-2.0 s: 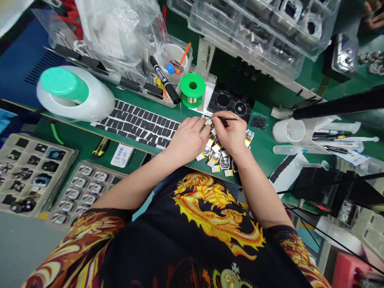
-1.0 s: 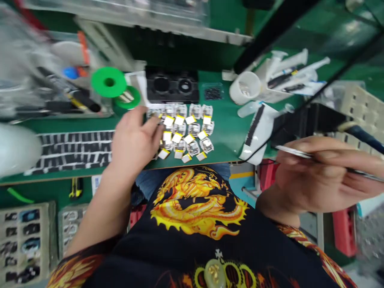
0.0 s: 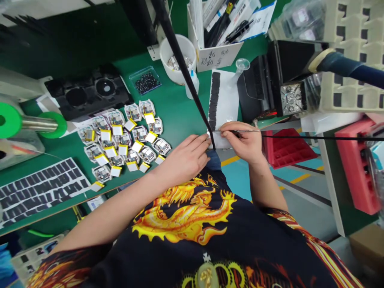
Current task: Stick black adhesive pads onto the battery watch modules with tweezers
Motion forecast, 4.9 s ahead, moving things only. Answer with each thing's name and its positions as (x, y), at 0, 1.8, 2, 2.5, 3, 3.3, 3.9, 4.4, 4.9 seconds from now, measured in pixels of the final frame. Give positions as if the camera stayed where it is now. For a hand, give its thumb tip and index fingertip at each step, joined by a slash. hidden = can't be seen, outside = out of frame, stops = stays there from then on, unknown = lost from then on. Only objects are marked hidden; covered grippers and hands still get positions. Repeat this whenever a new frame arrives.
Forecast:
metal tweezers: (239, 131) (141, 156) (101, 133) (86, 136) (88, 142) (86, 138) (54, 136) (287, 139) (238, 135)
left hand: (207, 160)/(203, 157) (149, 163)/(146, 163) (114, 166)/(110, 160) (115, 163)/(108, 152) (114, 162)/(105, 149) (113, 160)/(106, 147) (112, 160)/(109, 149) (133, 163)/(126, 153) (209, 161)/(204, 160)
right hand: (222, 132)/(220, 133) (118, 153)/(97, 155) (86, 140)/(76, 143) (80, 142)/(75, 147) (80, 147)/(77, 151) (78, 144)/(81, 147) (39, 146)/(53, 145) (262, 126)/(262, 127) (224, 134)/(221, 134)

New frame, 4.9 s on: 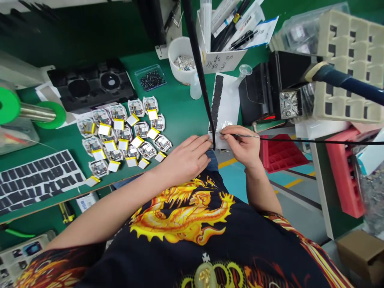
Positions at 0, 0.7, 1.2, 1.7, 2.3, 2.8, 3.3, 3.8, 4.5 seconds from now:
metal tweezers: (238, 135) (234, 134) (235, 134) (192, 174) (112, 124) (109, 120) (107, 121) (106, 121) (101, 108)
left hand: (209, 160)/(203, 159) (209, 158)/(203, 158) (215, 156)/(208, 147) (190, 161)/(187, 155) (123, 152)/(124, 148) stops
right hand: (225, 134)/(222, 134) (222, 134)/(219, 134) (223, 133)/(220, 133) (172, 176)/(164, 169) (99, 129)/(97, 132) (96, 125)/(93, 128) (97, 126)/(90, 129) (96, 126)/(92, 130) (96, 119)/(94, 124)

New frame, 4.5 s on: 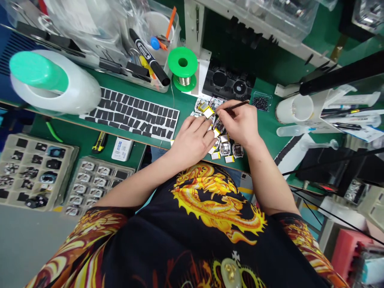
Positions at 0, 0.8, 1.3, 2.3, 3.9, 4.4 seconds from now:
metal tweezers: (232, 107) (252, 107) (226, 110) (232, 113) hidden (302, 183)
left hand: (215, 139)/(212, 135) (215, 138)/(212, 134) (215, 138)/(210, 136) (214, 138)/(211, 136) (210, 142)/(213, 140) (254, 185)/(248, 182)
right hand: (221, 110)/(216, 111) (230, 109)/(228, 111) (218, 111)/(211, 113) (222, 113)/(216, 113) unknown

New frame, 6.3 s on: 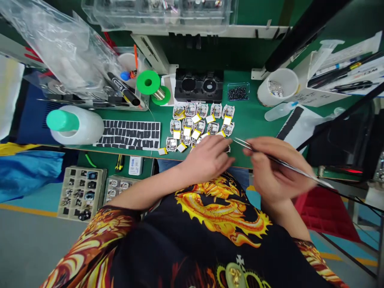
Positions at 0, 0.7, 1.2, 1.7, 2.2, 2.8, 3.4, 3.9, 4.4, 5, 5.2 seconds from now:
metal tweezers: hidden (217, 123) (215, 119) (221, 110) outside (306, 171) (302, 169) (304, 169) (271, 150) (233, 127) (230, 129)
left hand: (232, 161)/(225, 158) (207, 146)/(202, 142) (206, 144)/(203, 140) (207, 143)/(205, 139) (203, 145)/(201, 145) (251, 180)/(252, 175) (253, 179)/(252, 172) (258, 175)/(258, 169) (242, 166)/(234, 161) (219, 146)/(218, 140) (219, 146)/(216, 141)

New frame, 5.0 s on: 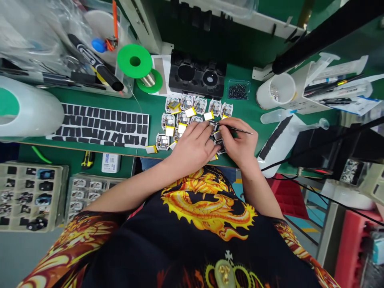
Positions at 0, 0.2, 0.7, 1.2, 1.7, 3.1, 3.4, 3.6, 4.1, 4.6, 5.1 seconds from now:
metal tweezers: (234, 129) (231, 130) (238, 121) (345, 195) (292, 175) (313, 181) (278, 156) (255, 138) (249, 132) (246, 133) (243, 130)
left hand: (217, 147)/(214, 140) (216, 147)/(213, 140) (214, 148)/(213, 142) (213, 148)/(210, 146) (249, 182)/(242, 177) (252, 175)/(251, 168) (243, 172)/(239, 166) (227, 157)/(222, 154) (223, 153)/(220, 149) (222, 152)/(220, 149) (226, 151)/(221, 144)
right hand: (223, 125)/(218, 124) (221, 127)/(216, 125) (223, 118)/(220, 121) (266, 165)/(268, 155) (280, 168)/(276, 167) (285, 168)/(283, 165) unknown

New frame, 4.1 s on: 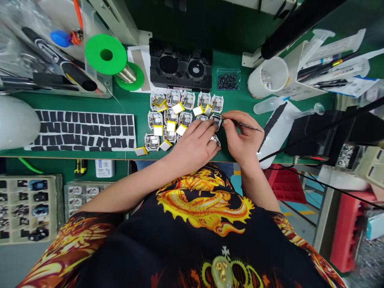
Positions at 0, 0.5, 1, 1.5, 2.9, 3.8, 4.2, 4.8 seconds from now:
metal tweezers: (241, 124) (239, 126) (235, 122) (245, 114) (285, 164) (295, 165) (272, 160) (237, 154)
left hand: (216, 148)/(214, 144) (216, 148)/(214, 144) (219, 146)/(214, 139) (219, 145)/(215, 139) (241, 173)/(242, 167) (245, 168)/(242, 164) (226, 165)/(223, 160) (211, 165)/(212, 163)
right hand: (227, 120)/(222, 119) (227, 121)/(222, 121) (224, 119)/(219, 120) (230, 109)/(229, 113) (269, 157)/(265, 156) (278, 156)/(277, 156) unknown

